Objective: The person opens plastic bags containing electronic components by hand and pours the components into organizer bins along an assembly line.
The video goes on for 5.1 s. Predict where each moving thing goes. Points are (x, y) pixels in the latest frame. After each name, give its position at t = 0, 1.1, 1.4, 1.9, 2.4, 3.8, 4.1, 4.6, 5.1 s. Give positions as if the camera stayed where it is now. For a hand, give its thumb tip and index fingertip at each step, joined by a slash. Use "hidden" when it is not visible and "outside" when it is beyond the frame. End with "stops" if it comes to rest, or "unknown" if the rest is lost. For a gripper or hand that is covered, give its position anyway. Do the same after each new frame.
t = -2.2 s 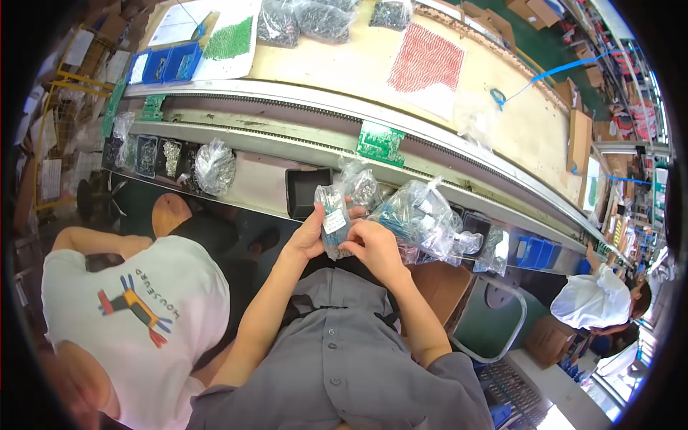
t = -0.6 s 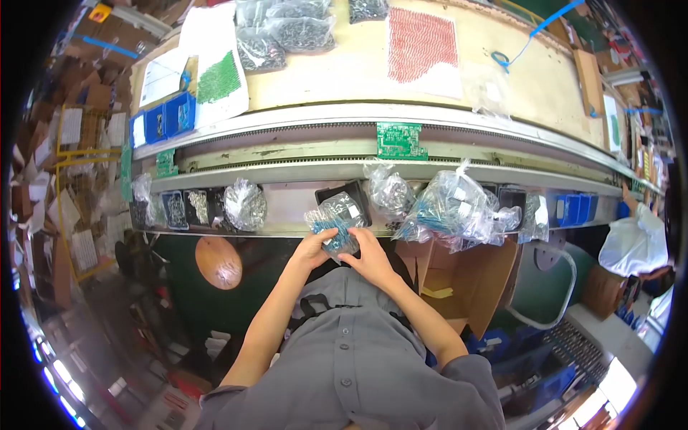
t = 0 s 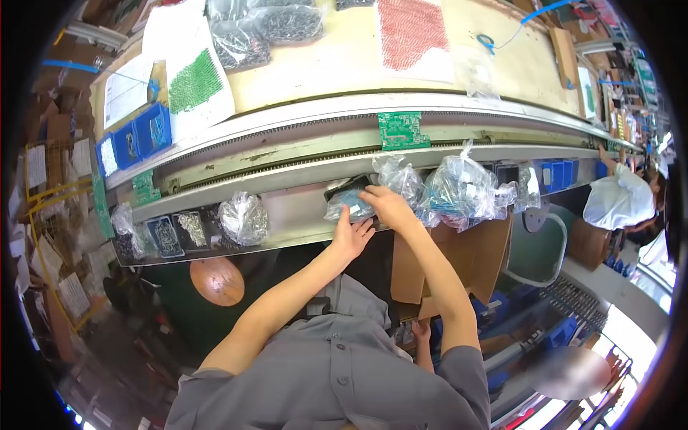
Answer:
small clear bag of blue components: (349, 204) (363, 201) (382, 197) (446, 266) hidden hidden hidden hidden hidden
black plastic bin: (350, 187) (350, 187) (350, 187) (350, 187) (342, 207) (293, 213) stops
larger clear bag of black components: (399, 178) (399, 178) (399, 178) (399, 178) (399, 178) (346, 203) (348, 198) (352, 197) (359, 195)
left hand: (343, 203)/(361, 211) (328, 191)/(326, 182) (318, 189)/(320, 183) (330, 199)/(315, 193) (325, 210)/(327, 207) (348, 180)/(347, 181) (342, 183)/(343, 182) (348, 205)/(350, 202) (347, 216)/(345, 213)
right hand: (375, 206)/(362, 193) (394, 206)/(397, 199) (403, 215)/(402, 210) (446, 284)/(445, 284) (424, 226)/(429, 223) (385, 221)/(385, 217) (349, 216)/(354, 212) (356, 213)/(358, 213) (347, 220)/(354, 218)

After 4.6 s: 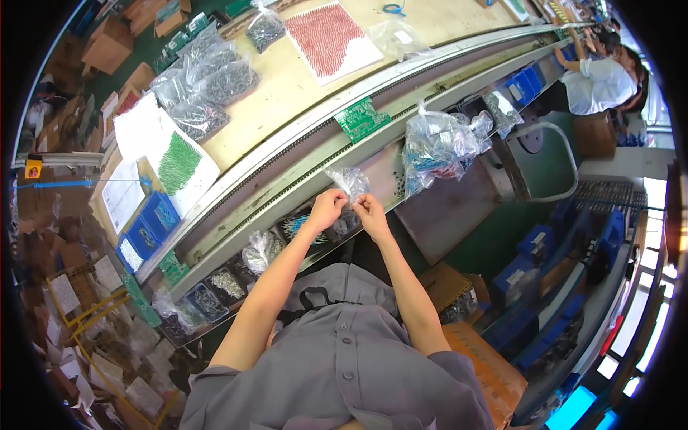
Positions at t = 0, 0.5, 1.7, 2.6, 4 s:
left hand: (344, 202)/(344, 199) (347, 211)/(345, 210) (322, 206)/(319, 200) (340, 224)/(340, 220) (346, 199)/(333, 205)
right hand: (353, 206)/(356, 204) (350, 215)/(355, 211) (383, 205)/(386, 203) (358, 211)/(362, 200) (371, 198)/(376, 208)

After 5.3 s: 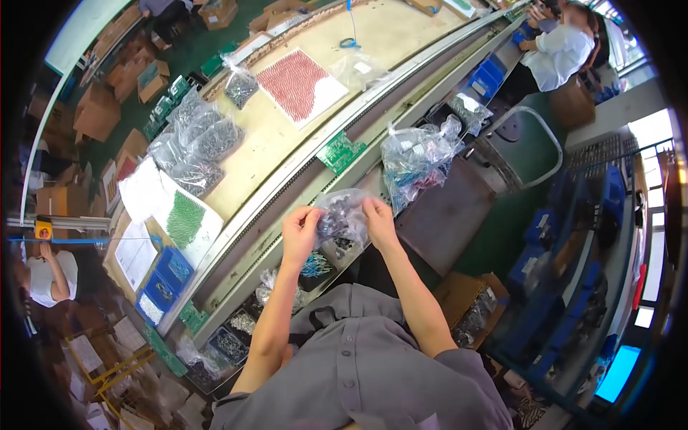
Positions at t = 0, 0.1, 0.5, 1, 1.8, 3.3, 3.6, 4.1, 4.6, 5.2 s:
black plastic bin: (440, 115) (440, 115) (440, 115) (440, 115) (443, 119) (335, 232) stops
small clear bag of black components: (341, 215) (341, 219) (344, 225) (308, 217) (335, 218) (317, 228) (331, 225) (342, 227) (342, 216) (347, 218)
left hand: (316, 211)/(318, 215) (309, 215)/(313, 219) (327, 236)/(328, 224) (295, 226)/(289, 230) (336, 232)/(333, 235) (320, 241)/(321, 245) (337, 242)/(330, 247) (338, 236)/(340, 240) (343, 231)/(339, 234) (348, 238)/(344, 241)
right hand: (363, 200)/(355, 201) (372, 193)/(364, 199) (343, 203)/(341, 209) (463, 145)/(462, 145) (457, 120)/(460, 117) (330, 251)/(328, 230) (338, 247)/(341, 242) (341, 243)/(347, 242) (350, 230)/(354, 232) (358, 227)/(363, 223)

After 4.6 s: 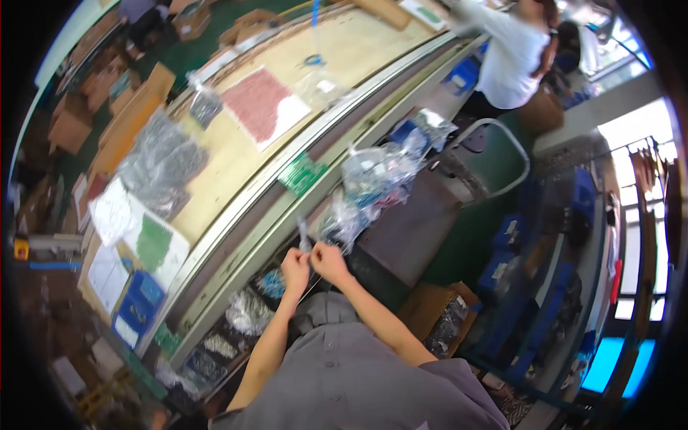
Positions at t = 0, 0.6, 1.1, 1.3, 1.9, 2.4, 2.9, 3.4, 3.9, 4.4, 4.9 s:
small clear bag of black components: (304, 239) (310, 240) (302, 251) (304, 256) (308, 255) (309, 269) (309, 261) (302, 261) (308, 273) (275, 286) (240, 309)
left hand: (306, 253)/(302, 256) (311, 260)/(307, 263) (292, 261)/(287, 259) (288, 262)/(286, 261) (289, 258)/(288, 264) (299, 275)/(318, 274) (295, 268)/(318, 274) (287, 268)/(312, 275) (274, 271)/(304, 265) (275, 287)/(272, 275) (236, 307)/(234, 301)
right hand: (312, 253)/(316, 254) (321, 248)/(325, 245) (316, 255)/(321, 254) (322, 250)/(322, 250) (329, 251)/(327, 255) (309, 260)/(312, 254) (325, 254)/(330, 251) (318, 241)/(319, 241) (329, 258)/(330, 257) (328, 229)/(349, 213) (346, 218)/(347, 218)

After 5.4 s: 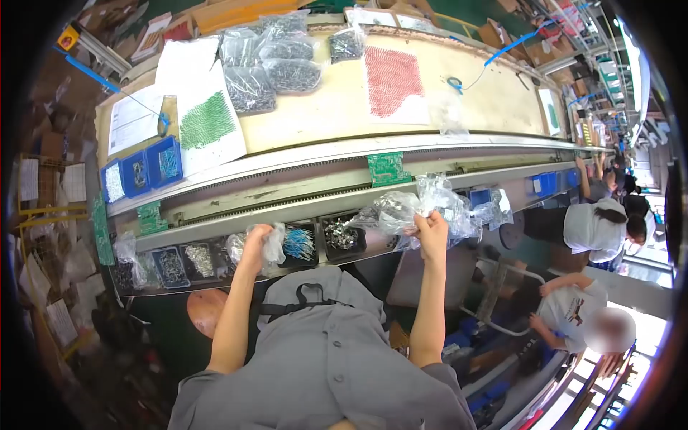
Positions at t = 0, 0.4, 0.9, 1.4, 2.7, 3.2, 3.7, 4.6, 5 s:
larger clear bag of black components: (398, 213) (376, 195) (325, 163) (363, 212) (387, 217) (392, 217) (395, 211) (371, 253) (358, 252)
small clear bag of black components: (273, 245) (313, 227) (281, 183) (312, 216) hidden hidden hidden (334, 277) (335, 276)
left hand: (266, 228)/(270, 228) (321, 212)/(315, 186) (282, 167)/(281, 165) (319, 197)/(320, 198) (381, 199)/(380, 195) (366, 225)/(368, 223) (363, 227)/(363, 225) (346, 260)/(348, 263) (343, 255)/(339, 256)
right hand: (415, 215)/(415, 214) (400, 194)/(398, 190) (355, 158)/(357, 160) (400, 205)/(391, 201) (400, 223)/(402, 214) (411, 224)/(410, 216) (415, 226)/(414, 222) (380, 240)/(377, 242) (371, 255)/(377, 262)

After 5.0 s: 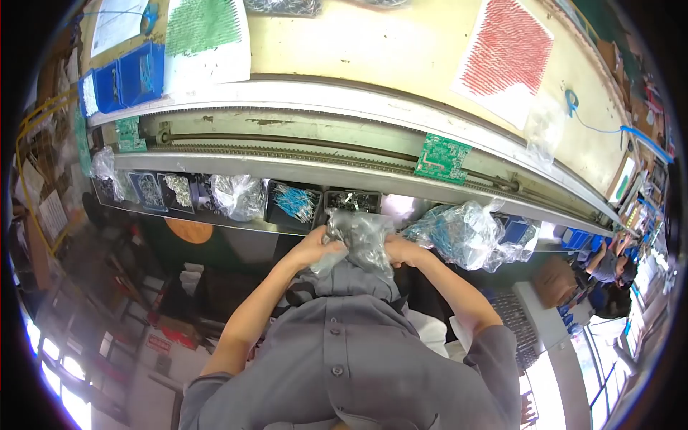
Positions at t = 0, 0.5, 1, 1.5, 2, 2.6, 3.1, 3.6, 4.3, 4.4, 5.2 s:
larger clear bag of black components: (361, 239) (358, 230) (350, 241) (353, 245) (354, 252) (353, 256) (354, 247) (352, 247) stops
small clear bag of black components: (325, 261) (328, 264) (317, 271) (313, 271) (311, 276) (308, 282) (305, 279) (300, 278) (302, 281) (302, 280) (308, 281)
left hand: (343, 244)/(339, 235) (352, 243)/(349, 231) (341, 253)/(344, 239) (334, 251)/(337, 233) (335, 256)/(335, 230) (329, 259)/(329, 224) (327, 262)/(335, 222) (319, 259)/(328, 221) (321, 263)/(328, 224) (321, 263)/(328, 223) (327, 263)/(333, 222)
right hand: (374, 251)/(377, 257) (369, 254)/(376, 253) (361, 231)/(371, 224) (381, 248)/(389, 248) (372, 229)/(377, 224) (375, 221)/(371, 223) (376, 223)/(380, 215) (394, 229)/(400, 222) (398, 228)/(398, 221) (402, 229)/(403, 223) (411, 222)/(416, 214)

